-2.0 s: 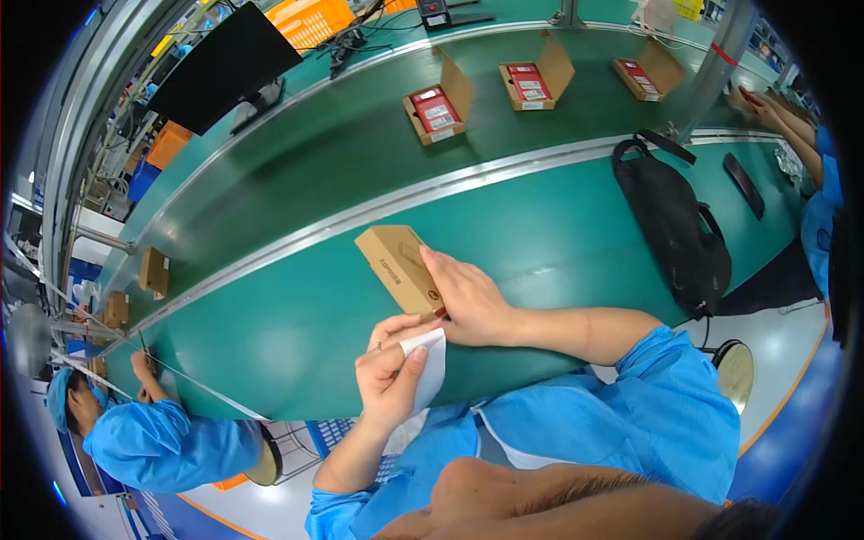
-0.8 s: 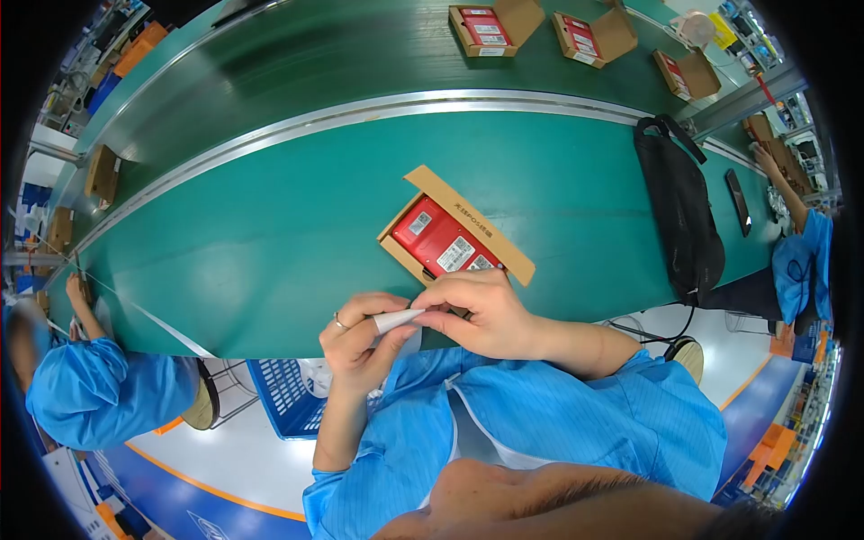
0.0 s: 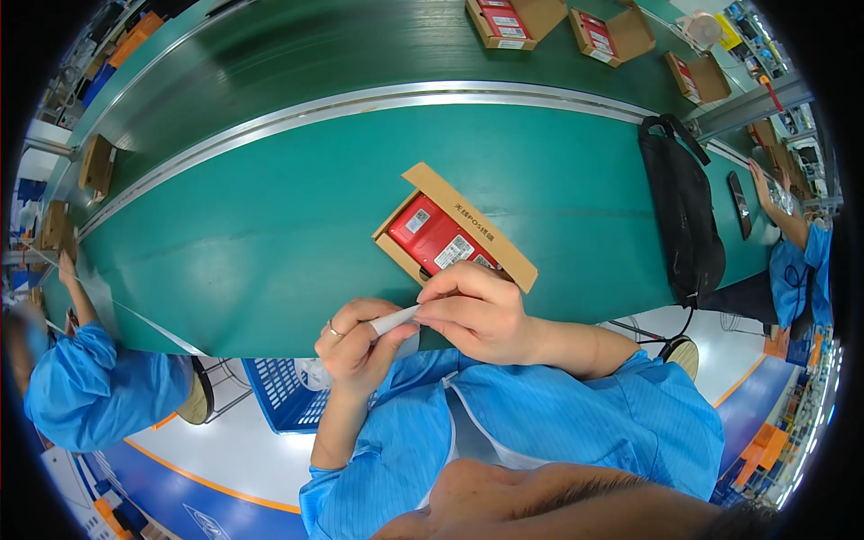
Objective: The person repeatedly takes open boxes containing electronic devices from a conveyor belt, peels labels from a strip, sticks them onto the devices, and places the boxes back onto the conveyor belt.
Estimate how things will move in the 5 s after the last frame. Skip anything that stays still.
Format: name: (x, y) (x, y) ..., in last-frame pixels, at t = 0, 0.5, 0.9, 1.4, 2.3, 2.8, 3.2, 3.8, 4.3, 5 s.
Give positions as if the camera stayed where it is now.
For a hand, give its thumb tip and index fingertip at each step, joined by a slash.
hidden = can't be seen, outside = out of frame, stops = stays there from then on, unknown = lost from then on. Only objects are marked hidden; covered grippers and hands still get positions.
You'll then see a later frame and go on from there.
white label backing strip: (396, 321) (397, 323) (394, 325) (396, 326) (440, 309) (440, 309) (441, 308) (452, 299) (364, 305) (171, 238)
open cardboard box with red device: (445, 236) (445, 236) (445, 236) (445, 236) (459, 233) (457, 235) (459, 235) (461, 230) (502, 58) (539, 30)
left hand: (416, 325)/(400, 320) (420, 321)/(408, 311) (421, 331)/(397, 324) (417, 328)/(401, 320) (438, 310)/(431, 301) (437, 312)/(430, 306) (435, 311)/(430, 306) (442, 295)/(448, 284) (353, 277)/(365, 271) (134, 190)/(138, 194)
right hand: (424, 320)/(424, 312) (424, 315)/(424, 304) (423, 321)/(419, 306) (429, 319)/(425, 312) (463, 231)/(464, 230) (464, 234)/(465, 232) (464, 234)/(465, 232) (523, 232)/(522, 199) (569, 31)/(566, 27) (450, 175)/(441, 136)

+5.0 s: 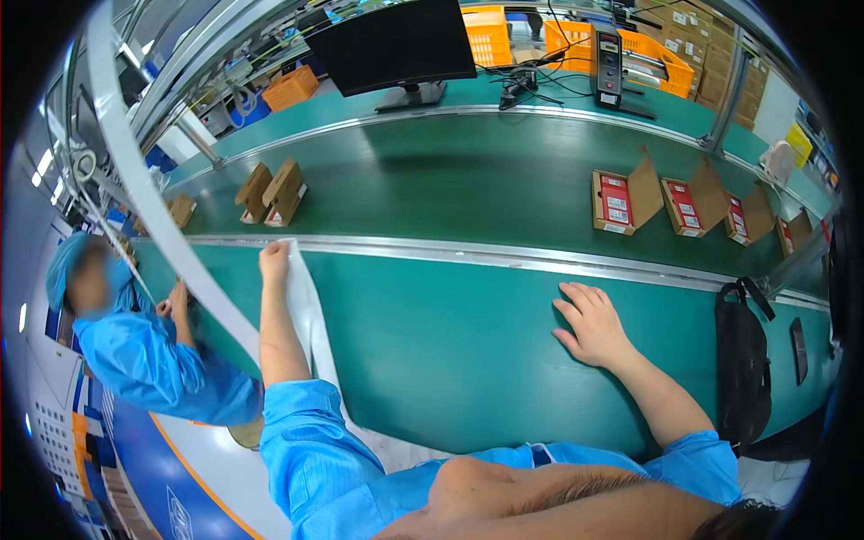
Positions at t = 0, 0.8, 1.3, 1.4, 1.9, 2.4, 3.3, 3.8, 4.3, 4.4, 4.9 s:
white label backing strip: (304, 297) (355, 235) (435, 423) (450, 451) (486, 438) (531, 438) (514, 436) (511, 430) (533, 419) stops
open cardboard box with red device: (283, 196) (334, 185) (463, 291) (472, 280) (536, 360) (561, 373) stops
left hand: (285, 242)/(286, 246) (341, 200)/(346, 208) (439, 405)/(454, 393) (450, 440)/(465, 427) (483, 429)/(485, 425) (537, 444)/(536, 436) (529, 441)/(516, 434) (516, 431)/(511, 420) (534, 419)/(527, 416) stops
right hand: (558, 333)/(558, 301) (548, 336)/(544, 295) (460, 365)/(453, 334) (462, 367)/(460, 327) (554, 424)/(543, 403) (542, 443)/(541, 428) (532, 437)/(536, 431) (534, 470)/(534, 466) (562, 367)/(564, 366) stops

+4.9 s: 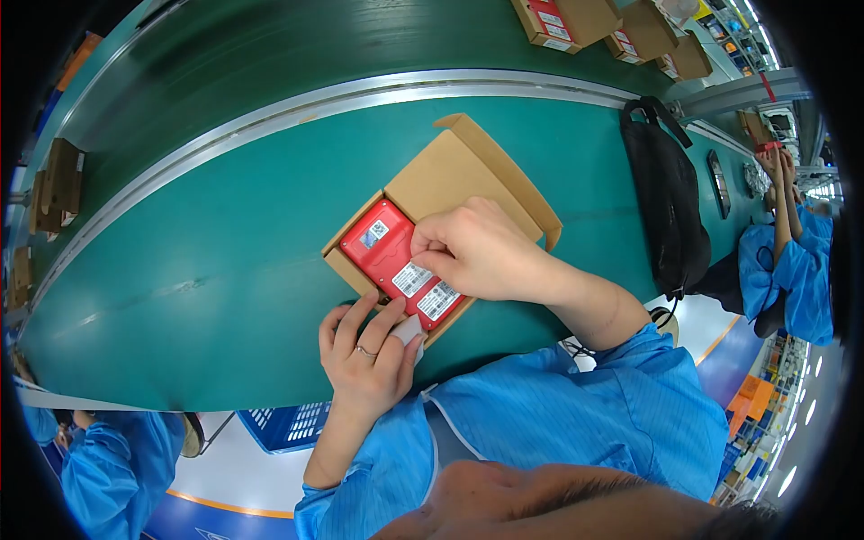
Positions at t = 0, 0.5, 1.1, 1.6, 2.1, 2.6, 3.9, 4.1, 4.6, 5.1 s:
white label backing strip: (409, 332) (415, 334) (398, 357) (400, 354) (350, 341) (103, 260) (285, 371) (290, 366) (278, 341) (274, 342)
open cardboard box with red device: (421, 248) (423, 247) (467, 123) outside stops
open cardboard box with red device: (63, 180) (63, 180) (63, 180) (63, 180) (63, 180) (63, 180) (324, 219) (316, 215) stops
left hand: (413, 335)/(394, 340) (413, 330)/(397, 335) (392, 339)/(384, 338) (399, 324)/(393, 320) (340, 303)/(344, 304) (61, 229)/(68, 224) (269, 337)/(284, 325) (290, 342)/(286, 328) (292, 321)/(276, 316) (293, 328)/(274, 324)
right hand: (426, 255)/(426, 252) (439, 267)/(437, 247) (552, 77)/(539, 71) (404, 171)/(404, 151) (414, 193)/(399, 174) (409, 187)/(390, 172) (352, 321)/(322, 275) (318, 352)/(282, 311) (304, 318)/(292, 303) (295, 320)/(288, 309)

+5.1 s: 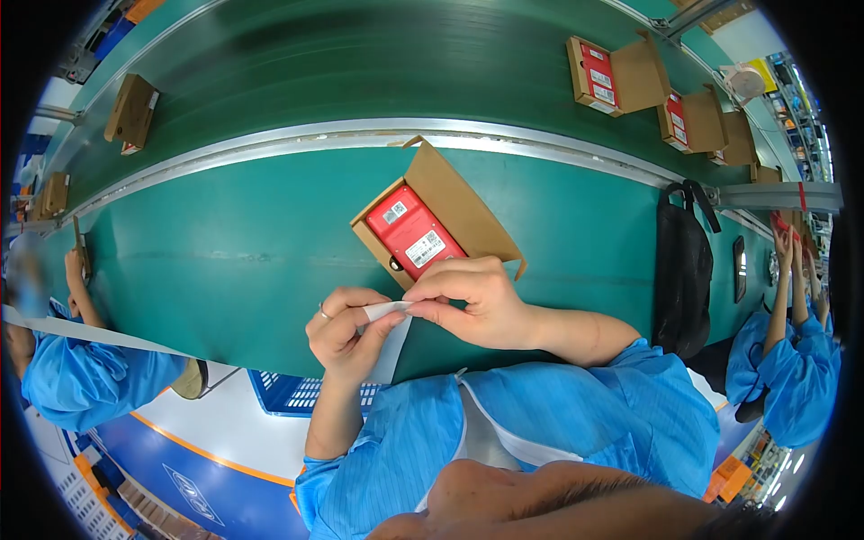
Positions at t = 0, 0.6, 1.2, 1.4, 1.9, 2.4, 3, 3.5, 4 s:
white label backing strip: (389, 321) (382, 331) (408, 289) (409, 287) (408, 286) (413, 281) (320, 287) (178, 200) (186, 165)
open cardboard box with red device: (427, 225) (427, 225) (430, 227) (429, 226) (430, 227) (431, 227) (470, 190) (530, 45) (530, 45)
open cardboard box with red device: (132, 112) (132, 112) (132, 112) (132, 112) (132, 112) (132, 112) (132, 112) (132, 112) (179, 85)
left hand: (402, 314)/(390, 307) (400, 329)/(387, 315) (412, 290)/(406, 282) (414, 289)/(408, 283) (410, 288)/(407, 278) (412, 282)/(406, 280) (306, 241)/(315, 236) (142, 161)/(149, 157) (165, 97)/(170, 105)
right hand: (415, 309)/(412, 300) (408, 323)/(404, 308) (425, 229)/(427, 227) (426, 227)/(430, 227) (429, 232)/(433, 232) (434, 243)/(433, 234) (548, 137)/(536, 114) (459, 174)/(454, 141) (429, 217)/(426, 197)

